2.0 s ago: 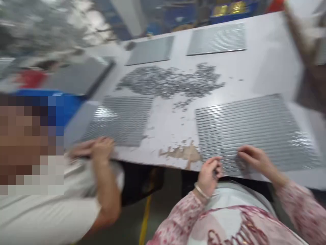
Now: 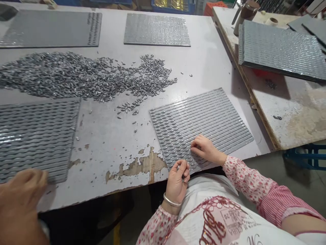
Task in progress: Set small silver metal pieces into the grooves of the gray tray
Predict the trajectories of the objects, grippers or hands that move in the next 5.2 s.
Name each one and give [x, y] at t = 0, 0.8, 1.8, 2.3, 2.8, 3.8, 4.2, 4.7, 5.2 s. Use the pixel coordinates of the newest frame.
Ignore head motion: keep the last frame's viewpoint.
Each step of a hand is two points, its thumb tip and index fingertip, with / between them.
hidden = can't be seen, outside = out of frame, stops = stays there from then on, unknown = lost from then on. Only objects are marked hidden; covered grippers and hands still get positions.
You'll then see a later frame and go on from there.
handful of small silver metal pieces: [183, 176] [183, 175] [189, 180] [185, 179] [181, 179] [182, 174] stops
left hand: [186, 162]/[184, 164] [185, 163]/[185, 160] [188, 169]/[190, 167] [190, 166]/[190, 164] [184, 168]/[185, 165] [186, 164]/[183, 162] [181, 160]/[183, 157] stops

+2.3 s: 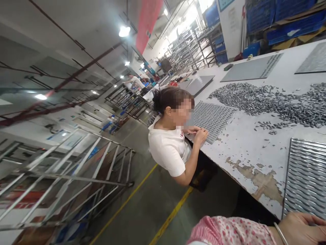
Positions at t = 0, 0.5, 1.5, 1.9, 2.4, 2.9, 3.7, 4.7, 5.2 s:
handful of small silver metal pieces: [320, 236] [312, 227] [317, 226] [314, 222] [316, 225] [314, 224] stops
left hand: outside outside outside/[324, 217] outside outside/[325, 215] outside/[320, 209] [324, 217]/[325, 215] [321, 210]/outside outside/[319, 211]

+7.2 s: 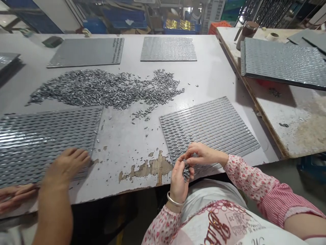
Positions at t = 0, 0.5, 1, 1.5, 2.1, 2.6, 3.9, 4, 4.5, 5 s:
handful of small silver metal pieces: [186, 173] [185, 172] [180, 171] [181, 171] [184, 172] [202, 180] stops
left hand: [185, 161]/[187, 156] [185, 161]/[186, 160] [180, 160]/[181, 155] [181, 160]/[181, 159] [185, 161]/[183, 159] [203, 170]/[202, 169] [204, 171]/[203, 168] [203, 171]/[202, 168] [204, 169]/[202, 170] [204, 169]/[202, 166]
right hand: [187, 163]/[186, 162] [187, 160]/[188, 161] [189, 135]/[189, 136] [190, 132]/[190, 132] [191, 138]/[192, 138] [205, 171]/[206, 173] [211, 163]/[213, 165] [210, 161]/[213, 164] [210, 167]/[211, 166] [210, 162]/[210, 164]

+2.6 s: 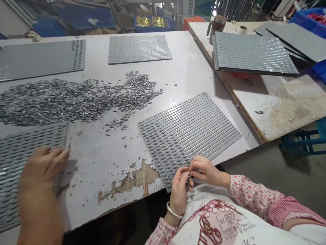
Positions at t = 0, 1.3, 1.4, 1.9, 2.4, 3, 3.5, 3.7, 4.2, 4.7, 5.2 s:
right hand: [190, 172]/[192, 173] [196, 162]/[198, 164] [196, 160]/[199, 162] [194, 167]/[196, 166] [194, 162]/[195, 164] [195, 158]/[197, 159] [195, 157]/[197, 158] [192, 168]/[194, 166] [194, 155]/[196, 156] [193, 154]/[197, 155] [192, 154]/[192, 155]

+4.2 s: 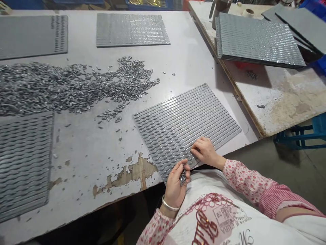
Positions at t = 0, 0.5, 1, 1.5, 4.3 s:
left hand: [184, 165]/[186, 161] [186, 165]/[185, 163] [185, 164]/[185, 160] [183, 164]/[183, 163] [177, 168]/[178, 167]

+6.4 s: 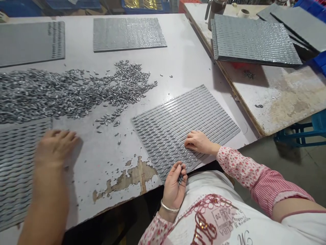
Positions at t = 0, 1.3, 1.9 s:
handful of small silver metal pieces: [180, 178] [183, 174] [180, 170]

